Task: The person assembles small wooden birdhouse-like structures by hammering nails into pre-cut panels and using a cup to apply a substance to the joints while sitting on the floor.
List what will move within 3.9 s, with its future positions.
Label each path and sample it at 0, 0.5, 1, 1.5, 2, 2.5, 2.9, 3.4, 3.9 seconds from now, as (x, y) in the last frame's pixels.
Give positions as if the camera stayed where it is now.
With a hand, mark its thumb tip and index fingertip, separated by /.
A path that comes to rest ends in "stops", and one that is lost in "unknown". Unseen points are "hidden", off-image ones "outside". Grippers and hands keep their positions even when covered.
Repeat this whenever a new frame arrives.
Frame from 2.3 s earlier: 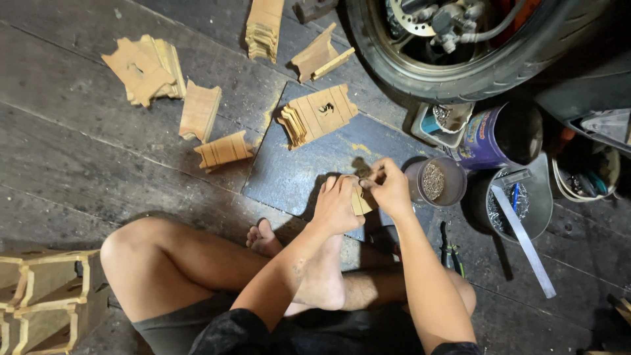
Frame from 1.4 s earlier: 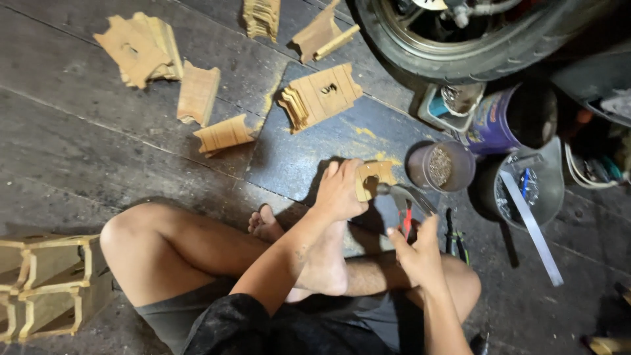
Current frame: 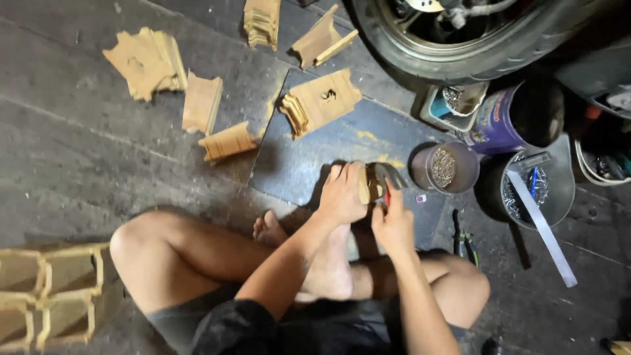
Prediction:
claw hammer with red and black handle: (387, 189) (388, 193) (392, 190) (406, 236) hidden hidden hidden (399, 314) hidden
assembled wooden birdhouse box: (368, 184) (366, 190) (368, 185) (375, 183) (396, 266) (399, 350) outside (234, 304) outside
left hand: (363, 205)/(361, 165) (359, 201)/(359, 169) (361, 208)/(358, 167) (359, 206)/(364, 163) (402, 319)/(425, 275) outside/(399, 331) outside outside/(195, 276) outside
right hand: (379, 205)/(386, 180) (378, 206)/(384, 179) (385, 207)/(390, 178) (399, 248)/(411, 222) (390, 265)/(412, 232) (421, 338)/(461, 309) outside/(508, 353) (358, 309)/(364, 223) (355, 229)/(359, 201)

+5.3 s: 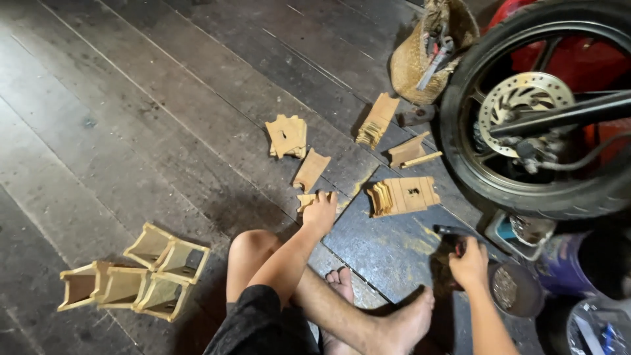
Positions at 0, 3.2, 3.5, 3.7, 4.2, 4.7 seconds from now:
wooden panel with cut-out hole: (413, 192) hidden hidden (429, 192) (457, 214) (487, 280)
narrow notched wooden side panel: (310, 202) (316, 215) (314, 210) (329, 211) (363, 244) (424, 268)
left hand: (326, 217)/(333, 192) (316, 225)/(322, 211) (318, 226)/(319, 205) (324, 222)/(323, 210) (364, 253)/(356, 215) (421, 262)/(419, 253)

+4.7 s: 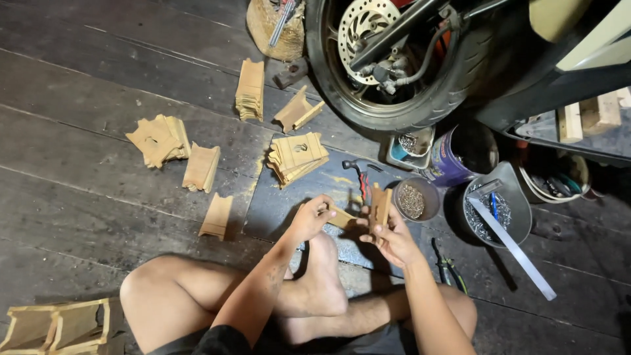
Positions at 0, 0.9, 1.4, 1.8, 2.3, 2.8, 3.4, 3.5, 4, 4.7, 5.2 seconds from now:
wooden panel with cut-out hole: (381, 207) (343, 211) (350, 212) (347, 212) (350, 210) (343, 204) (351, 208) (351, 205) (352, 203) (356, 201) (365, 210)
narrow notched wooden side panel: (339, 217) (326, 221) hidden hidden hidden hidden hidden hidden hidden hidden hidden
left hand: (336, 212)/(333, 204) (328, 224)/(330, 213) (332, 224)/(328, 227) (336, 224)/(334, 217) (344, 226)/(347, 217) (353, 226)/(348, 217) (343, 228)/(351, 219) (343, 227)/(350, 218) (360, 226)/(351, 216) (357, 218)/(355, 216) (369, 237)/(370, 236)
right hand: (373, 231)/(379, 199) (341, 237)/(352, 209) (360, 231)/(366, 224) (355, 232)/(361, 225) (356, 231)/(363, 224) (357, 229)/(362, 221) (365, 226)/(369, 221) (365, 226)/(368, 221) (364, 223)/(368, 220) (368, 220)/(373, 216) (373, 234)/(377, 225)

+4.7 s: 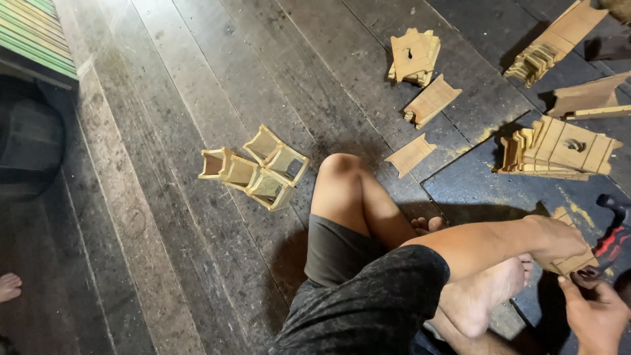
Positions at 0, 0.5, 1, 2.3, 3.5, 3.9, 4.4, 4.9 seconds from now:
wooden panel with cut-out hole: (569, 247) (577, 265) (558, 247) (572, 252) (577, 250) (573, 248) (562, 239) (572, 244)
left hand: (556, 265)/(557, 262) (553, 293)/(555, 294) (530, 250)/(546, 248) (546, 253)/(545, 252) (554, 252)/(551, 255) (546, 255)/(547, 256) (532, 265)/(537, 253) (544, 252)/(545, 253)
right hand: (564, 276)/(575, 277) (564, 296)/(580, 292) outside (568, 267)/(573, 269) (555, 266)/(563, 271) (559, 267)/(580, 264) (596, 253)/(592, 248) (557, 270)/(571, 275)

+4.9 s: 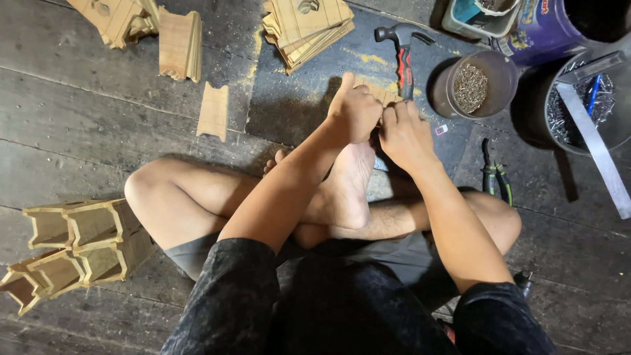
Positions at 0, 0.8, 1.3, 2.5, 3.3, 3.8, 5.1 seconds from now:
claw hammer with red and black handle: (404, 57) (404, 57) (404, 57) (404, 53) (415, 111) (411, 113) (417, 120)
right hand: (383, 125)/(392, 122) (390, 122)/(393, 121) (385, 121)/(387, 121) (391, 81)/(405, 54) (385, 124)/(419, 104) (383, 126)/(411, 105) (390, 132)/(419, 116)

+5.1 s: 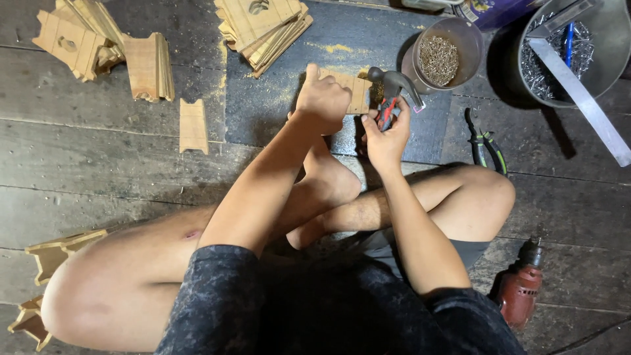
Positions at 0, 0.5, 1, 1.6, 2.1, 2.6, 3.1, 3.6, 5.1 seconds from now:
claw hammer with red and black handle: (389, 101) (385, 138) (394, 129) (385, 137) (379, 136) (374, 136) (385, 133) (402, 137) (393, 134)
left hand: (332, 111)/(335, 110) (339, 111)/(336, 110) (333, 114)/(335, 113) (334, 105)/(339, 106) (336, 106)/(342, 106) (339, 106)/(343, 105) (338, 107)/(342, 107) (331, 100)/(338, 94) (328, 103)/(335, 103)
right hand: (367, 119)/(394, 97) (370, 152)/(384, 133) (374, 150)/(387, 141) (373, 154)/(387, 138) (372, 154)/(381, 141) (370, 152)/(380, 129) (371, 153)/(380, 132) (385, 155)/(405, 126) (434, 64)/(429, 69)

